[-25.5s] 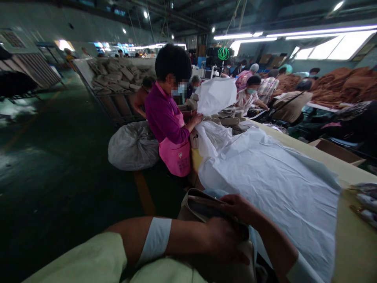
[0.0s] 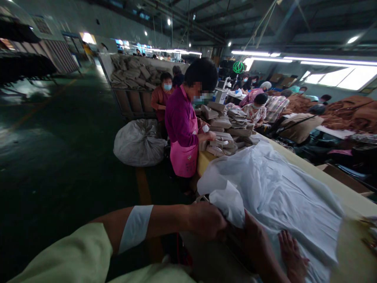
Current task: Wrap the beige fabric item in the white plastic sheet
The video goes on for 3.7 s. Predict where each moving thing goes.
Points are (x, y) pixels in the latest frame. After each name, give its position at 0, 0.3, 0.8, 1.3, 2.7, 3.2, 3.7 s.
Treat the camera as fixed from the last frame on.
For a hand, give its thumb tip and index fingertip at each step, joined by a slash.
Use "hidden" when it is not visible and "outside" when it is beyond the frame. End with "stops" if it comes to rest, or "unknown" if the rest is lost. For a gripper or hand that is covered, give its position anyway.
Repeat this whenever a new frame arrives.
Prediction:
beige zippered bag: (212, 253) (209, 248) (215, 248) (217, 243) (214, 246) (217, 251) (217, 243)
white plastic sheet: (227, 202) (229, 206) (232, 215) (232, 215) hidden hidden hidden
left hand: (225, 238)/(220, 230) (230, 222)/(238, 204) (228, 218)/(228, 213) (230, 207)/(225, 204) (225, 220)/(220, 208) (220, 214)/(221, 209) (223, 210)/(218, 211)
right hand: (232, 221)/(228, 209) (234, 223)/(229, 206) (233, 227)/(231, 206) (244, 230)/(235, 230) unknown

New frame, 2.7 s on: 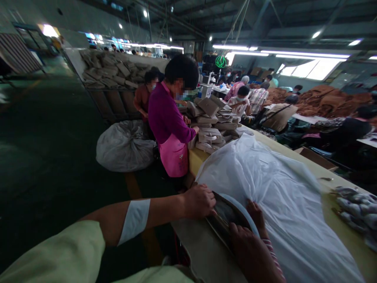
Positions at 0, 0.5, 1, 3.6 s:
beige zippered bag: (206, 244) (208, 249) (208, 241) (226, 132)
left hand: (215, 216)/(210, 205) (210, 211)/(210, 206) (212, 208)/(207, 209) (215, 139)/(216, 141)

